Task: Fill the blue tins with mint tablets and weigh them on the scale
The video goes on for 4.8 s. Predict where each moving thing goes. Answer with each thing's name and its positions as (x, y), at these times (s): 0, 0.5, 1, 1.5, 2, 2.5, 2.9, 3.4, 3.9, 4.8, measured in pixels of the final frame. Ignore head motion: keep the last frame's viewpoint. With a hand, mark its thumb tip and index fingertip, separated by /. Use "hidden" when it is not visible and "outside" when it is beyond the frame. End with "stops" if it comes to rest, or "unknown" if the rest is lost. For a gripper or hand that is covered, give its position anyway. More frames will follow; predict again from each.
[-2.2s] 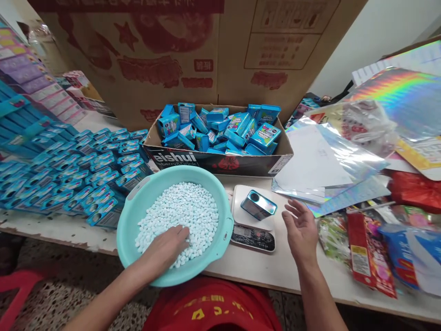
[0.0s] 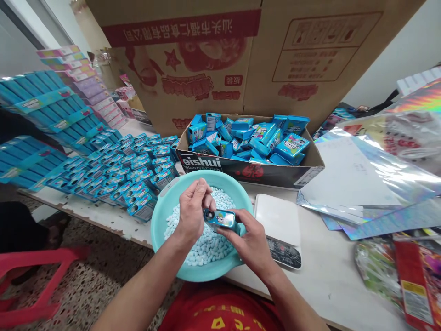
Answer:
blue mint tin: (222, 220) (288, 214) (284, 214) (284, 214) (284, 214) (284, 214) (291, 210) (236, 208) (219, 209) (151, 197)
white digital scale: (277, 231) (277, 231) (277, 231) (279, 230) (296, 235) stops
left hand: (208, 178)/(212, 192) (216, 230)/(215, 236) (241, 196)/(242, 194) (278, 189)/(272, 184) (266, 185)/(269, 179) (268, 195)/(256, 196) (239, 175)/(251, 181) (213, 200)/(216, 195) (214, 210)/(218, 197) (171, 193)/(173, 184)
right hand: (219, 227)/(223, 214) (290, 218)/(301, 212) (314, 249)/(328, 239) (290, 262)/(304, 248) (320, 278)/(336, 267) (310, 231)/(331, 221) (297, 217)/(303, 203) (243, 212)/(242, 202) (228, 216)/(230, 198) (280, 127)/(282, 129)

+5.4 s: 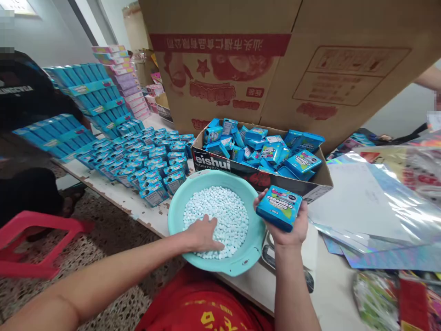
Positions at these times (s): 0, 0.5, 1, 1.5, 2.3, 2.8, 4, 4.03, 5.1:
blue mint tin: (279, 208) (243, 218) (227, 216) (226, 216) (231, 216) (245, 214) (222, 216) (222, 217) (230, 217)
left hand: (223, 248)/(215, 223) (218, 204)/(214, 203) (214, 179)/(212, 182) (219, 177)/(218, 188) (226, 182)/(229, 199) (232, 220)/(231, 210) (215, 182)/(211, 182) (215, 182)/(211, 182) (227, 181)/(222, 187)
right hand: (306, 196)/(274, 186) (239, 211)/(245, 200) (217, 219)/(225, 210) (216, 218)/(224, 208) (220, 219)/(227, 208) (239, 214)/(248, 203) (215, 219)/(223, 209) (215, 219)/(223, 209) (221, 220)/(227, 210)

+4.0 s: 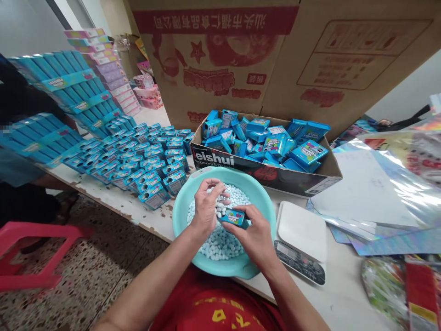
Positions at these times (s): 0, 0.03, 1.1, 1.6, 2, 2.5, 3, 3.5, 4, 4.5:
blue mint tin: (232, 218) (233, 220) (240, 220) (246, 220) (235, 219) (234, 216) (236, 216) (314, 226) (307, 230) (307, 230)
left hand: (224, 183)/(218, 183) (224, 183)/(218, 183) (237, 182)/(231, 188) (222, 181)/(216, 188) (229, 184)/(227, 190) (230, 186)/(228, 192) (228, 183)/(226, 188) (221, 235)/(211, 213) (221, 244)/(232, 236) (215, 196)/(217, 198)
right hand: (226, 222)/(233, 210) (225, 222)/(233, 211) (232, 223)/(237, 212) (244, 224)/(250, 211) (230, 224)/(236, 212) (229, 222)/(236, 208) (232, 220)/(239, 206) (316, 229)/(328, 222) (313, 149)/(328, 142) (314, 142)/(329, 131)

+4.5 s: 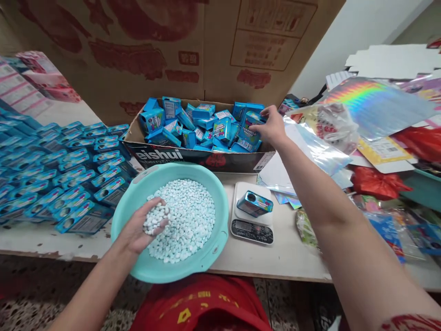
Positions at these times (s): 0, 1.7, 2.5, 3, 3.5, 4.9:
blue mint tin: (251, 130) (172, 212) (182, 217) (178, 215) (188, 211) (182, 221)
left hand: (160, 200)/(162, 201) (162, 190)/(163, 195) (152, 180)/(156, 189) (157, 185)/(155, 198) (148, 186)/(148, 191) (153, 189)/(152, 194)
right hand: (250, 123)/(260, 112) (149, 243)/(184, 185) (174, 224)/(178, 207) (174, 225)/(177, 209) (186, 217)/(191, 202) (176, 230)/(178, 216)

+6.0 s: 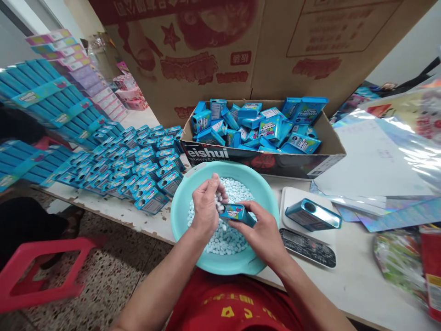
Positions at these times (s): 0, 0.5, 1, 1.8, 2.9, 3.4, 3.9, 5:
blue mint tin: (312, 215) (312, 215) (312, 215) (295, 176) (152, 191) (164, 198) (164, 198) (145, 196)
blue mint tin: (236, 213) (240, 211) (249, 232) (345, 225) (323, 211) (324, 212) (274, 215) (329, 215)
left hand: (218, 173)/(222, 188) (225, 171)/(230, 181) (232, 201)/(229, 201) (293, 189)/(289, 171) (169, 198)/(162, 189) (215, 237)/(218, 229) (205, 193)/(205, 201) (161, 195)/(159, 192)
right hand: (231, 220)/(235, 207) (233, 218)/(238, 205) (255, 244)/(259, 222) (347, 229)/(363, 222) (361, 232)/(365, 226) (327, 217)/(344, 207) (273, 224)/(278, 211) (329, 217)/(338, 214)

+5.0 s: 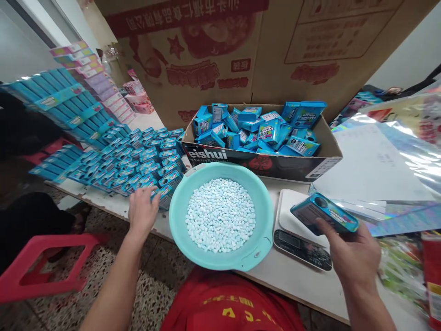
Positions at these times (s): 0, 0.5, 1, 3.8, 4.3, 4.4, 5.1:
blue mint tin: (147, 193) (168, 181) (197, 164) (150, 191) (148, 187) (149, 187) (143, 191)
blue mint tin: (323, 216) (320, 216) (320, 216) hidden hidden hidden (147, 218)
right hand: (321, 218)/(332, 216) (387, 238)/(405, 232) (380, 239)/(384, 232) unknown

